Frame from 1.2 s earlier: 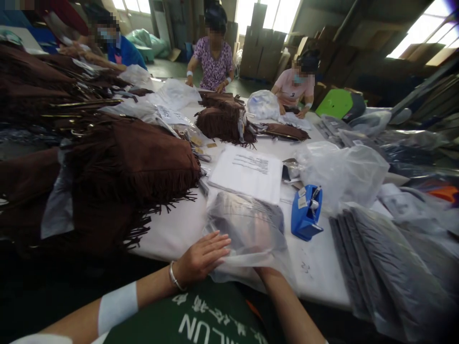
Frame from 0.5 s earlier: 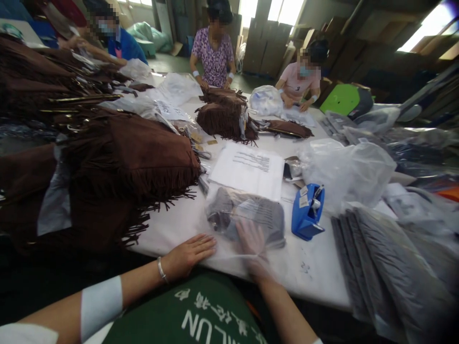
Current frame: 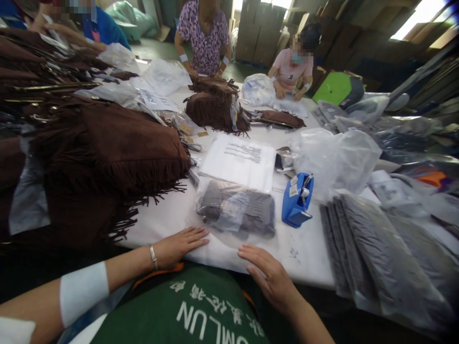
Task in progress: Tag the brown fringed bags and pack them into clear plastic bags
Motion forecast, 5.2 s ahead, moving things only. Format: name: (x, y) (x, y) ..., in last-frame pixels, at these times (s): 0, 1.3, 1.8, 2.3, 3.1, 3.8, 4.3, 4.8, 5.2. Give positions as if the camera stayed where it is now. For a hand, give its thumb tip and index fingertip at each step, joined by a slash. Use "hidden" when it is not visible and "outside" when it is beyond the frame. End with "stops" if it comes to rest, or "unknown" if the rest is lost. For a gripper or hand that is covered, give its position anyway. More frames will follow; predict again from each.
fringed bag in clear plastic bag: (236, 216) (229, 224) (228, 221) (227, 221) (226, 222) (225, 223) (222, 220) (227, 225) (222, 225)
left hand: (177, 258)/(208, 243) (213, 218)/(212, 208) (219, 217)/(215, 217) (219, 216)/(215, 217) (218, 216)/(215, 217) (218, 217)/(213, 217) (215, 217)/(212, 217) (216, 224)/(213, 218) (192, 215)/(188, 215)
right hand: (252, 271)/(243, 257) (263, 241)/(262, 249) (259, 240)/(256, 236) (313, 207)/(305, 208) (309, 211)/(319, 205) (243, 224)/(235, 202) (243, 217)/(246, 196) (254, 213)/(257, 204) (198, 219)/(203, 220)

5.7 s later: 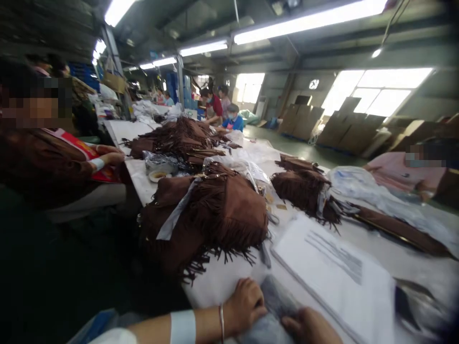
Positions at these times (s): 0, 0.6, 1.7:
fringed bag in clear plastic bag: (276, 313) outside outside
left hand: (264, 312)/(260, 301) (304, 343)/(302, 339) (304, 342)/(302, 337)
right hand: (283, 313)/(294, 328) outside outside

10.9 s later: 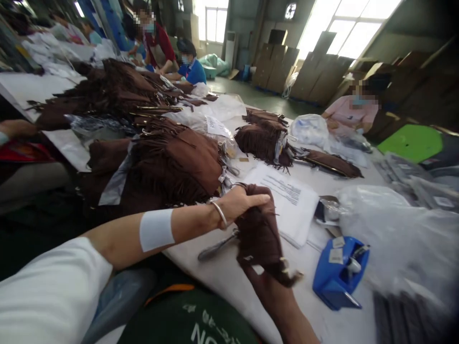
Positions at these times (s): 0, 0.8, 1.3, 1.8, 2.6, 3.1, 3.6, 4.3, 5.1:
brown fringed bag with wrist strap: (260, 234) (319, 208) (302, 204) (247, 258) (256, 266) (257, 264) (257, 267) (259, 272) (254, 278)
small clear plastic sleeve: hidden hidden hidden (189, 276) (199, 271) (186, 292) (184, 292) (181, 286) (183, 285)
left hand: (273, 195)/(271, 195) (233, 247)/(239, 258) (226, 226)/(252, 246) (205, 238)/(205, 253) (203, 281)/(199, 276) (204, 270)/(201, 278) (196, 281)/(197, 285) (174, 294)/(173, 304) (176, 292)/(177, 299)
right hand: (253, 255)/(277, 226) (328, 240)/(360, 221) (343, 217)/(351, 202) (267, 280)/(264, 272) (217, 273)/(212, 258) (206, 269)/(201, 264) (205, 272)/(202, 265) (204, 272)/(201, 267) (207, 286)/(207, 270)

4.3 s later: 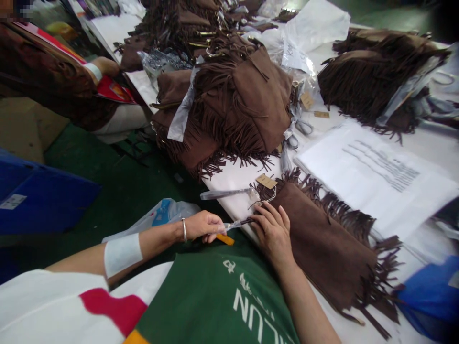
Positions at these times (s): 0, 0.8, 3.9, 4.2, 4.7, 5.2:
brown fringed bag with wrist strap: (324, 247) (322, 251) (321, 237) stops
small clear plastic sleeve: (231, 226) (234, 226) (287, 241) (272, 239) (252, 244) (234, 249)
left hand: (226, 230)/(222, 237) (229, 230)/(228, 235) (279, 240)/(270, 247) (262, 240)/(257, 247) unknown
right hand: (253, 222)/(251, 217) (261, 237)/(261, 222) (340, 317)/(333, 299) (285, 261)/(289, 253) unknown

